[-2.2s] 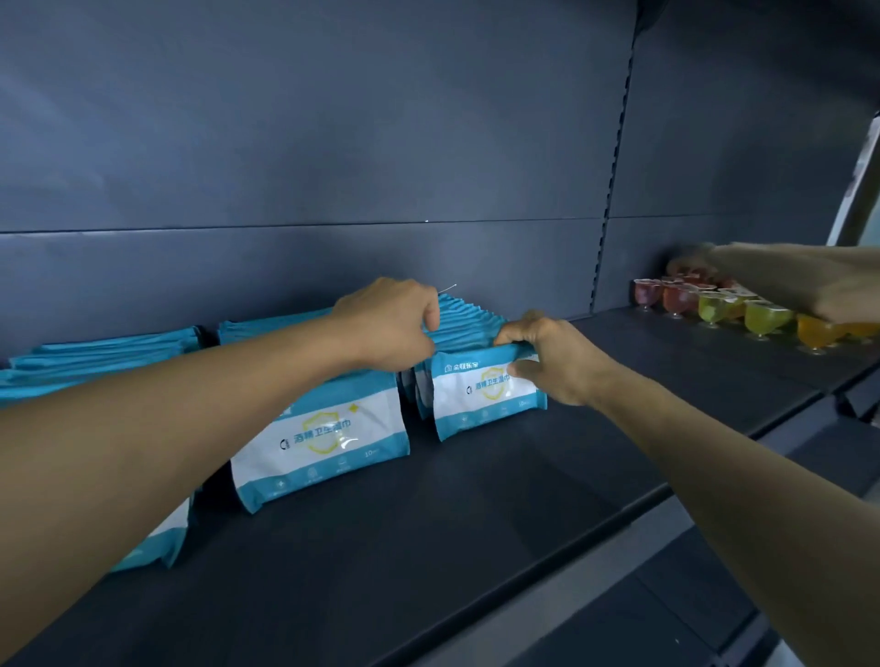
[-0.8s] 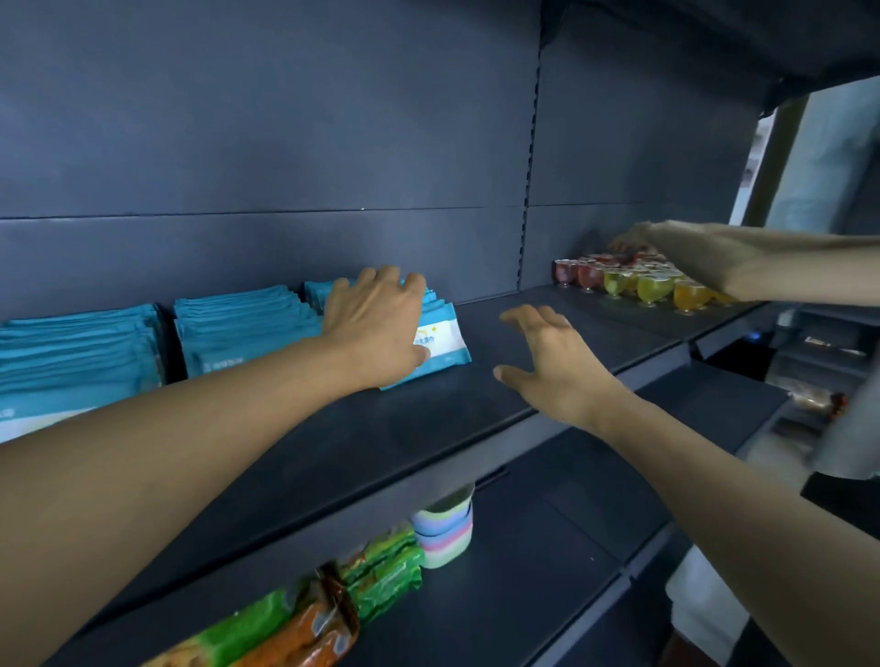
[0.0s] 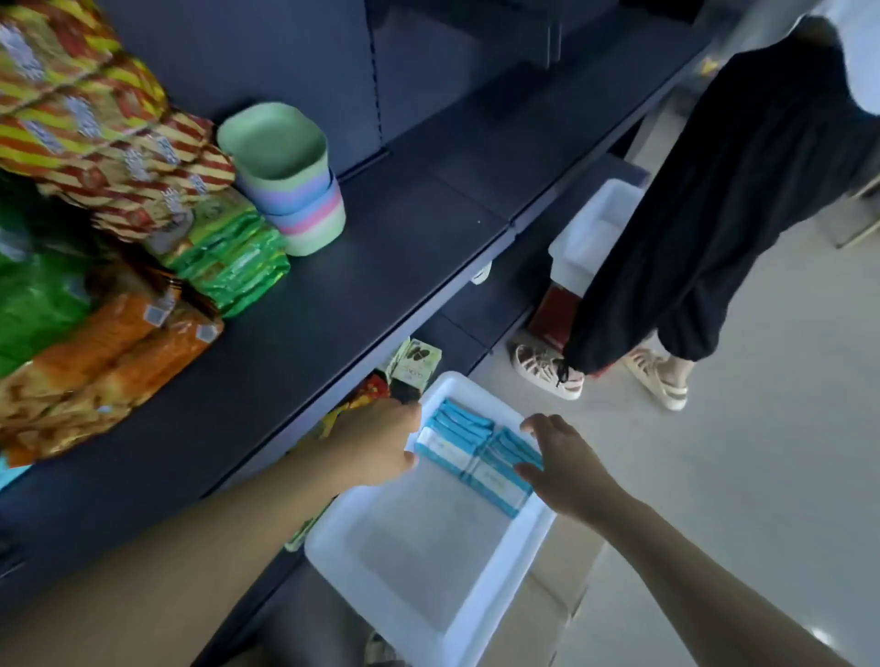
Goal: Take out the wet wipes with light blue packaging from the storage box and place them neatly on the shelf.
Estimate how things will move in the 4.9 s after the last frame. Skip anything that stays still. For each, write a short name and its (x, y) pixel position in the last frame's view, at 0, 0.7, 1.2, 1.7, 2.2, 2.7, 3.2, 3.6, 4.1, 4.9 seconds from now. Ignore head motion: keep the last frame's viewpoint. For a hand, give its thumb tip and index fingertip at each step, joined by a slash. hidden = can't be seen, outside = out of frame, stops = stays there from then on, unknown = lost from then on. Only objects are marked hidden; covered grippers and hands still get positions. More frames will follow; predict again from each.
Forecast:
light blue wet wipes pack: (444, 448) (444, 448) (456, 458) (430, 429) (251, 261) hidden hidden outside outside hidden
light blue wet wipes pack: (498, 484) (498, 484) (488, 487) (500, 445) (508, 263) outside outside outside outside outside
left hand: (418, 447)/(412, 422) (433, 466)/(446, 434) (435, 475)/(445, 443) (418, 436)/(414, 424) (345, 265)/(341, 221) outside outside outside outside outside
right hand: (514, 458)/(520, 421) (498, 504)/(513, 471) (498, 503)/(509, 481) (512, 451)/(515, 442) (528, 257)/(538, 232) outside outside outside outside outside

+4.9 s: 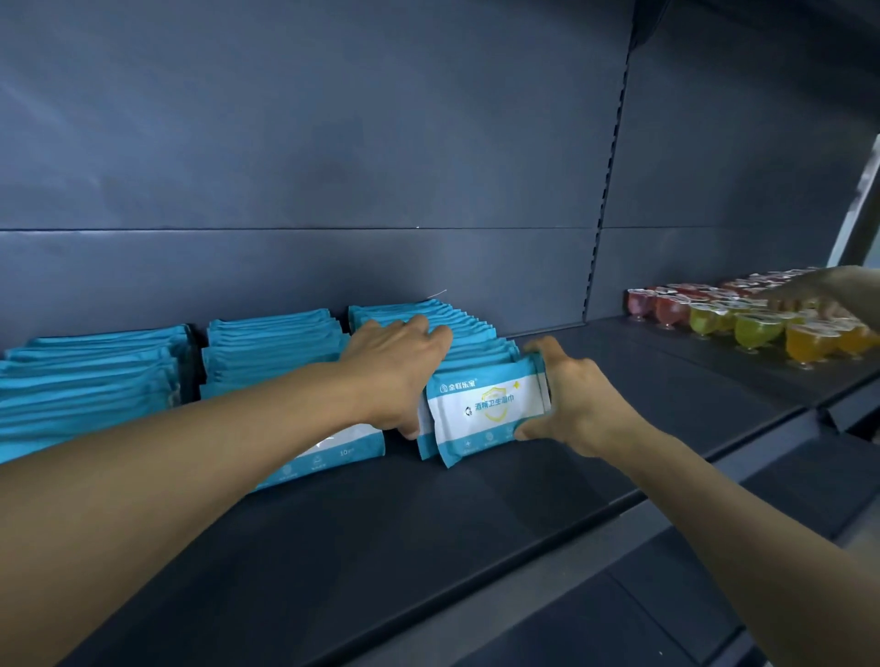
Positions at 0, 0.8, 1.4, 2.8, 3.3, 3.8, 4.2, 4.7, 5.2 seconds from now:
left hand: (421, 430)/(435, 358) (431, 414)/(433, 360) (415, 419)/(430, 352) outside outside outside outside outside outside
right hand: (512, 436)/(521, 351) (510, 411)/(529, 365) (516, 413)/(536, 371) outside outside outside outside outside outside

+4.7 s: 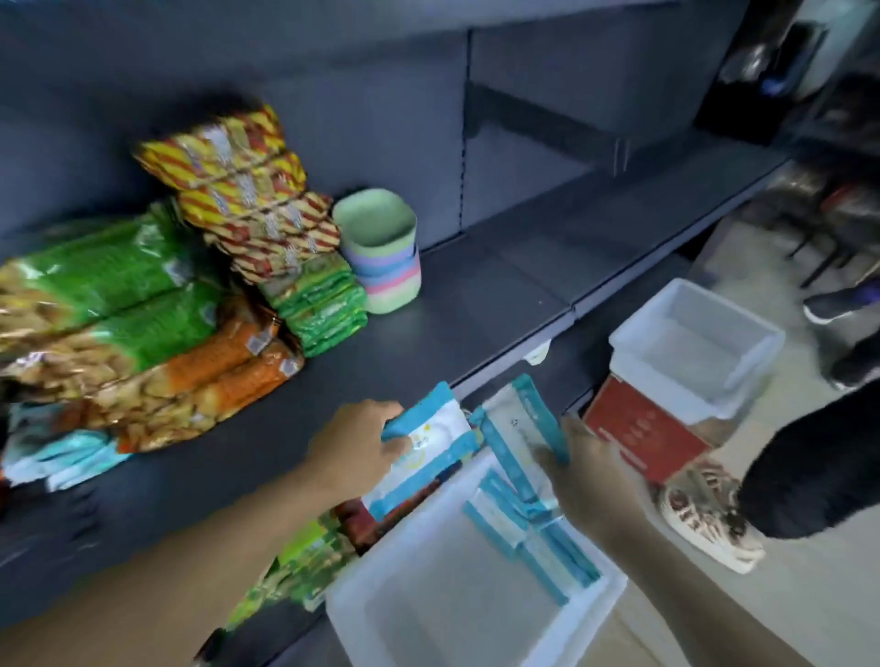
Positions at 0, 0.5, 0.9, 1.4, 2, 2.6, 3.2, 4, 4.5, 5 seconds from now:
light blue wet wipes pack: (419, 447) outside outside outside outside hidden hidden hidden hidden hidden
light blue wet wipes pack: (523, 440) (414, 64) outside outside outside outside outside outside outside outside
left hand: (411, 440)/(384, 446) (90, 120)/(41, 136) outside outside outside outside outside outside outside (435, 322)/(426, 297)
right hand: (535, 443)/(548, 442) (429, 18)/(478, 22) outside outside outside outside outside outside outside (500, 346)/(503, 325)

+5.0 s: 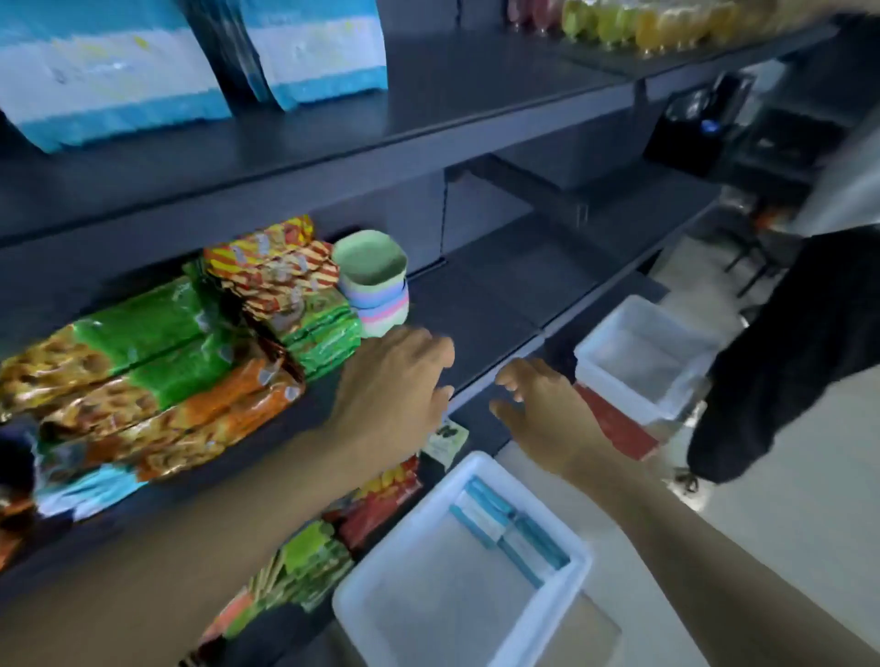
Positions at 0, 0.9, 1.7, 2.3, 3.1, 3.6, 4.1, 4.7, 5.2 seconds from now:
light blue wet wipes pack: (480, 517) (480, 517) (468, 527) (410, 465) outside outside outside hidden hidden
light blue wet wipes pack: (528, 556) (528, 556) (513, 557) (500, 428) outside outside outside outside outside
left hand: (452, 386)/(444, 367) (470, 533)/(481, 505) (454, 530)/(457, 511) (391, 436)/(385, 386) outside outside outside outside outside
right hand: (495, 395)/(496, 376) (523, 568)/(537, 546) (522, 556)/(529, 543) (507, 414)/(515, 393) (25, 71)/(54, 35) outside outside outside outside

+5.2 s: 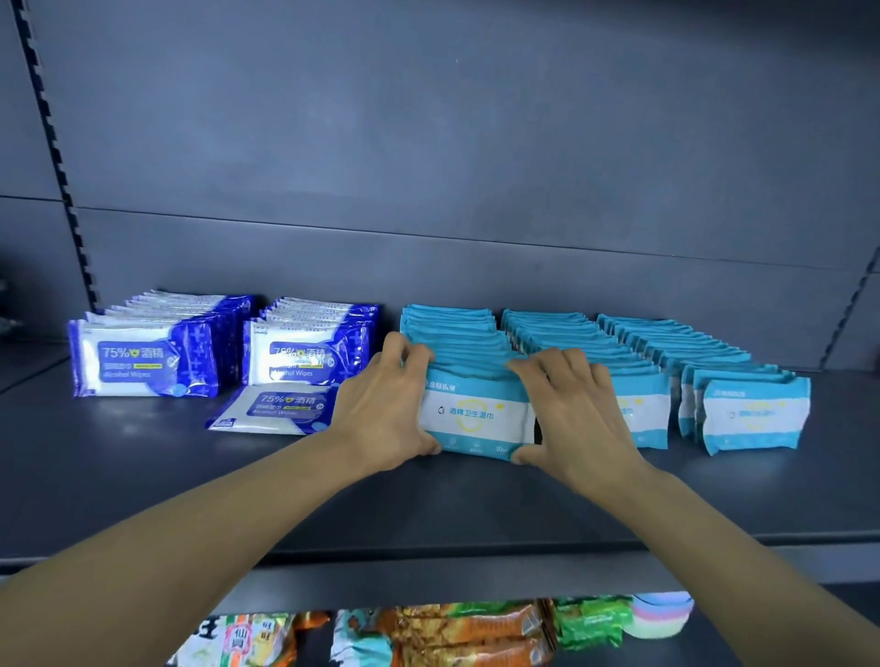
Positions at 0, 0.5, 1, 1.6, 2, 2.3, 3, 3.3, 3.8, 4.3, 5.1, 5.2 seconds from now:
light blue wet wipes pack: outside outside outside outside outside outside outside outside outside outside (656, 437) (645, 430)
light blue wet wipes pack: outside outside outside outside outside outside outside outside outside outside (857, 494) (848, 487)
left hand: (445, 446)/(429, 354) (448, 441)/(424, 352) (450, 426)/(433, 344) (680, 647)/(683, 584) outside outside outside outside outside outside (670, 398)/(657, 391) (653, 392)/(644, 385)
right hand: (514, 476)/(519, 381) (519, 461)/(527, 389) (531, 447)/(543, 376) (720, 659)/(738, 587) outside outside outside outside outside outside outside outside

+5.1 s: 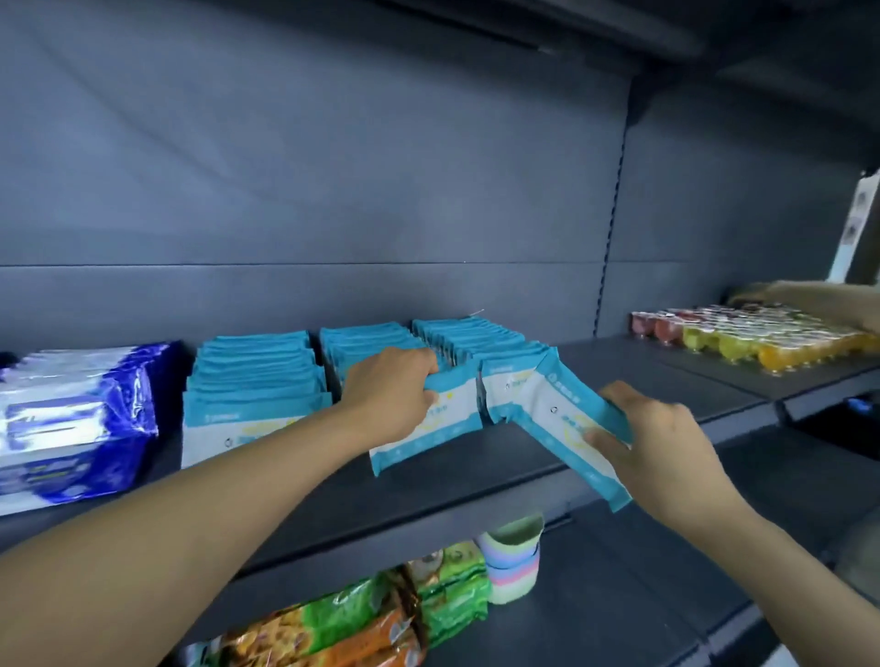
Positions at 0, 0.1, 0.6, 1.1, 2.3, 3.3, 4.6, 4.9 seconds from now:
light blue wet wipes pack: (429, 417) (427, 413) (411, 406) stops
light blue wet wipes pack: (571, 426) (568, 423) (507, 403) (512, 395) (527, 389) (518, 386) (538, 379) (538, 379)
left hand: (435, 381)/(427, 377) (429, 379)/(423, 374) (424, 418)/(404, 359) (418, 425)/(411, 351) (512, 402)/(495, 352) (421, 413)/(405, 343) (382, 428)/(363, 348) (389, 424)/(356, 339)
right hand: (586, 425)/(589, 403) (574, 421)/(577, 403) (512, 393)/(500, 375) (524, 379)/(504, 370) (551, 398)/(555, 349) (499, 394)/(500, 334) (465, 444)/(449, 368) (447, 411)/(435, 335)

